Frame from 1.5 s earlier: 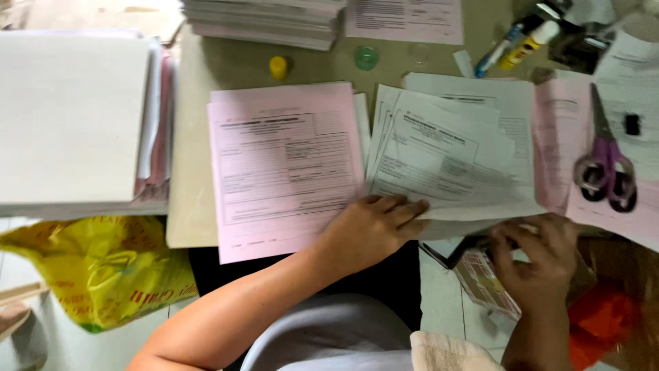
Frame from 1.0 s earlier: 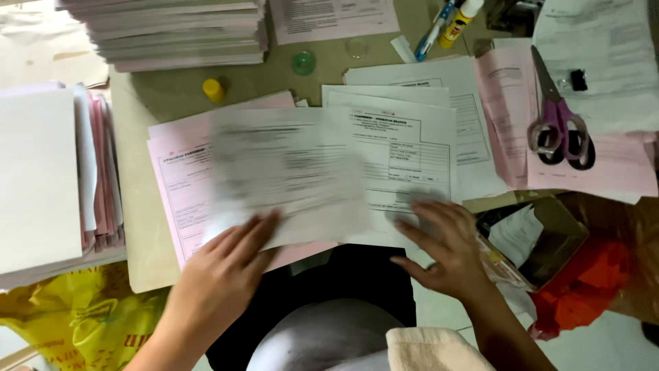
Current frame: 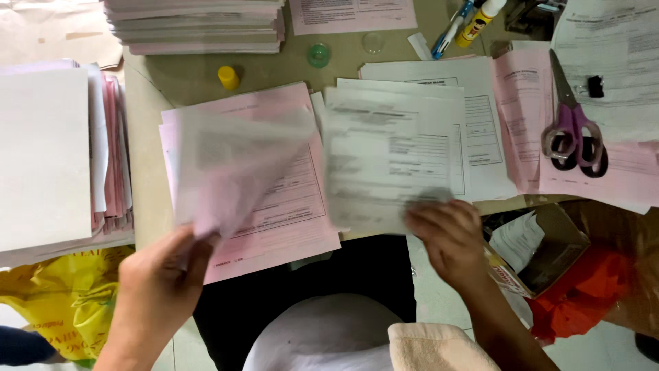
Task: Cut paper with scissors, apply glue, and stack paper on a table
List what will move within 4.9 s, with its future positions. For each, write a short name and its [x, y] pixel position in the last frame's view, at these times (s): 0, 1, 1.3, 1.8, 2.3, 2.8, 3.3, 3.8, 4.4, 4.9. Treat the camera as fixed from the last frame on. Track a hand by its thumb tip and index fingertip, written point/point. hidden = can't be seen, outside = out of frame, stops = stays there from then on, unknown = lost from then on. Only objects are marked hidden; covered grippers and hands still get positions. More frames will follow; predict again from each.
stack of pink and white forms: [252, 191] [243, 189] [244, 195] [247, 180] [228, 176] [244, 178] [242, 187] [246, 187] [246, 180] [196, 107]
white printed form: [239, 155] [265, 180] [249, 189] [226, 144] [216, 116] [248, 163] [253, 181] hidden hidden hidden
white printed form: [443, 113] [402, 154] [400, 158] [390, 159] [288, 196] hidden hidden hidden hidden hidden
left hand: [210, 243]/[210, 248] [246, 259]/[232, 279] [251, 270]/[244, 273] [199, 244]/[201, 249] [179, 215]/[212, 193] [215, 251]/[215, 223] [226, 251]/[252, 226] [278, 281]/[269, 240] [238, 259]/[223, 214] [124, 147]/[96, 119]
right hand: [423, 228]/[407, 220] [419, 228]/[412, 218] [426, 220]/[419, 213] [417, 229]/[404, 219] [311, 243]/[300, 240] [337, 226]/[337, 192] [347, 187]/[341, 164] [283, 170]/[281, 156] [299, 163]/[294, 141] [293, 128]/[294, 103]

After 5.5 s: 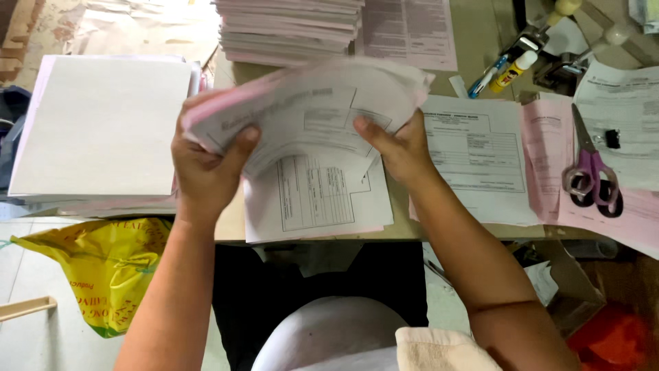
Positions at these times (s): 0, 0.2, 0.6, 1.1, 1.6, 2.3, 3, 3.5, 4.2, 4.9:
stack of pink and white forms: [307, 118] [304, 121] [293, 88] [304, 110] [302, 103] [298, 92] [295, 112] [293, 115] [252, 88] [270, 95]
left hand: [259, 127]/[228, 91] [268, 131]/[251, 114] [258, 99]/[234, 90] [255, 113]/[193, 68] [238, 81]/[224, 48] [263, 104]/[255, 92] [269, 126]/[252, 98] [261, 148]/[242, 119] [224, 108]/[229, 108] [228, 136]/[231, 120]
right hand: [355, 122]/[365, 88] [351, 115]/[358, 87] [346, 88]/[346, 77] [361, 84]/[410, 30] [362, 68]/[383, 18] [354, 82]/[354, 67] [347, 107]/[350, 87] [335, 122]/[339, 102] [273, 196]/[292, 111] [355, 132]/[344, 121]

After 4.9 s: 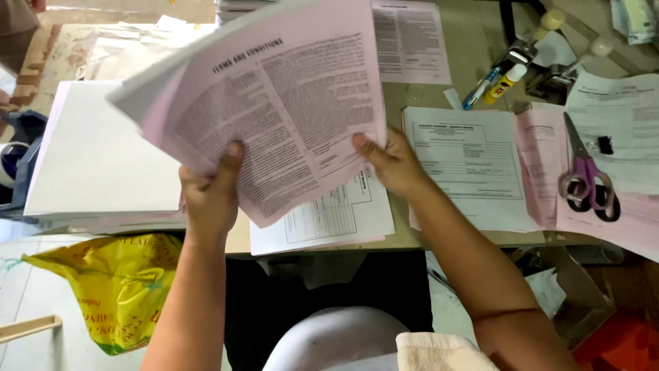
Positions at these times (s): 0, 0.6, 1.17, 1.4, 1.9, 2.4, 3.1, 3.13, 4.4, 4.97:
stack of pink and white forms: [273, 108] [308, 141] [311, 141] [311, 143] [312, 143] [305, 131] [296, 140] [297, 139] [419, 14] [402, 35]
left hand: [234, 147]/[237, 132] [281, 181]/[258, 157] [253, 134]/[229, 92] [245, 127]/[235, 106] [251, 126]/[241, 116] [275, 151]/[259, 124] [277, 183]/[255, 141] [277, 183]/[258, 147] [322, 152]/[320, 134] [327, 157]/[325, 139]
right hand: [354, 140]/[343, 130] [345, 174]/[346, 154] [372, 121]/[420, 48] [369, 115]/[382, 68] [383, 107]/[389, 82] [354, 131]/[346, 117] [344, 169]/[340, 140] [342, 170]/[339, 142] [442, 29]/[447, 41] [423, 51]/[429, 52]

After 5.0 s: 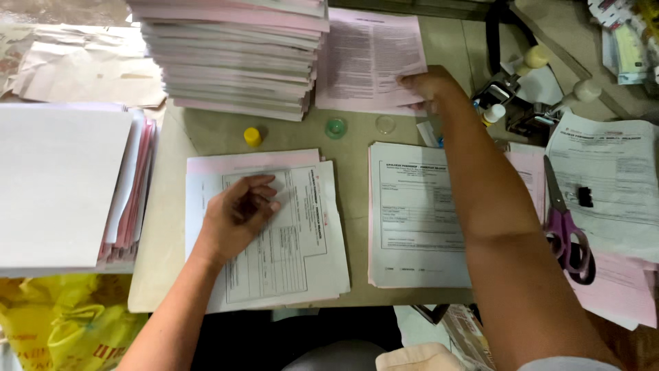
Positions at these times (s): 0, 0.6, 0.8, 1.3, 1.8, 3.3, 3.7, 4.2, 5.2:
stack of pink and white forms: [371, 60] [370, 75] stops
torn white form: [273, 237] [273, 237] [273, 237] [273, 237] [265, 240] [275, 263] [278, 262] [280, 258] [284, 259]
left hand: [273, 205]/[273, 182] [277, 217]/[281, 206] [275, 218]/[279, 207] [274, 215]/[277, 207] [281, 204]/[265, 159] [222, 261]/[202, 233] [228, 263]/[204, 233] [232, 266]/[202, 230] [231, 265]/[205, 227]
right hand: [394, 78]/[402, 77] [317, 210]/[335, 207] [327, 200]/[331, 199] [330, 201]/[334, 201] [325, 204]/[328, 201] [257, 263]/[250, 234] [258, 232]/[235, 223] [265, 220]/[233, 203] [285, 269]/[273, 236]

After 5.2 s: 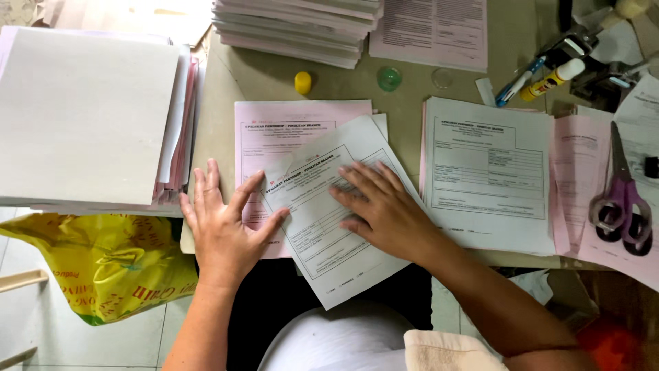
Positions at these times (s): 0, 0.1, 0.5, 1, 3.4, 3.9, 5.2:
torn white form: [342, 211] [341, 213] [342, 221] [341, 216] [329, 193] stops
metal numbering stamp: [610, 87] [610, 87] [610, 87] [610, 87] hidden [269, 202] [256, 213]
left hand: [287, 214]/[261, 175] [287, 214]/[261, 174] [287, 213]/[258, 171] [292, 217]/[260, 171] [313, 236]/[308, 176] [313, 183]/[345, 201] [271, 192]/[316, 180]
right hand: [341, 223]/[330, 188] [345, 228]/[335, 191] [342, 241]/[337, 197] [343, 243]/[339, 200] outside [476, 275]/[452, 234] [586, 252]/[600, 215]

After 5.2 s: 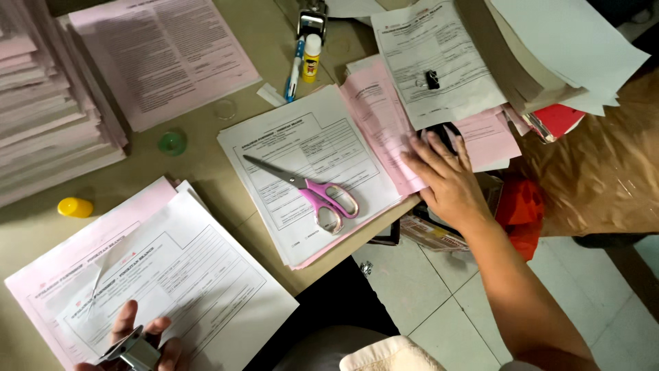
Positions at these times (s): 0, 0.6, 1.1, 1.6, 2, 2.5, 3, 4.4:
metal numbering stamp: [132, 352] [140, 349] [143, 351] [145, 354] [143, 361] [148, 365] outside outside
clear pen with black grip: hidden [380, 134] [380, 134] [380, 134] [369, 128] [362, 126] [315, 191] outside
pink printed sheets: [407, 129] [440, 86] [421, 105] [400, 108] [395, 109] [376, 140] stops
left hand: [76, 364]/[129, 307] [90, 361]/[132, 307] [93, 361]/[131, 306] [95, 361]/[136, 306] [95, 364]/[133, 308] outside/[131, 314] outside outside
right hand: [420, 181]/[402, 152] [465, 128]/[460, 129] [445, 135]/[445, 137] [394, 157]/[398, 163] [377, 152]/[392, 149] [379, 144]/[387, 146] [337, 167]/[350, 162] outside

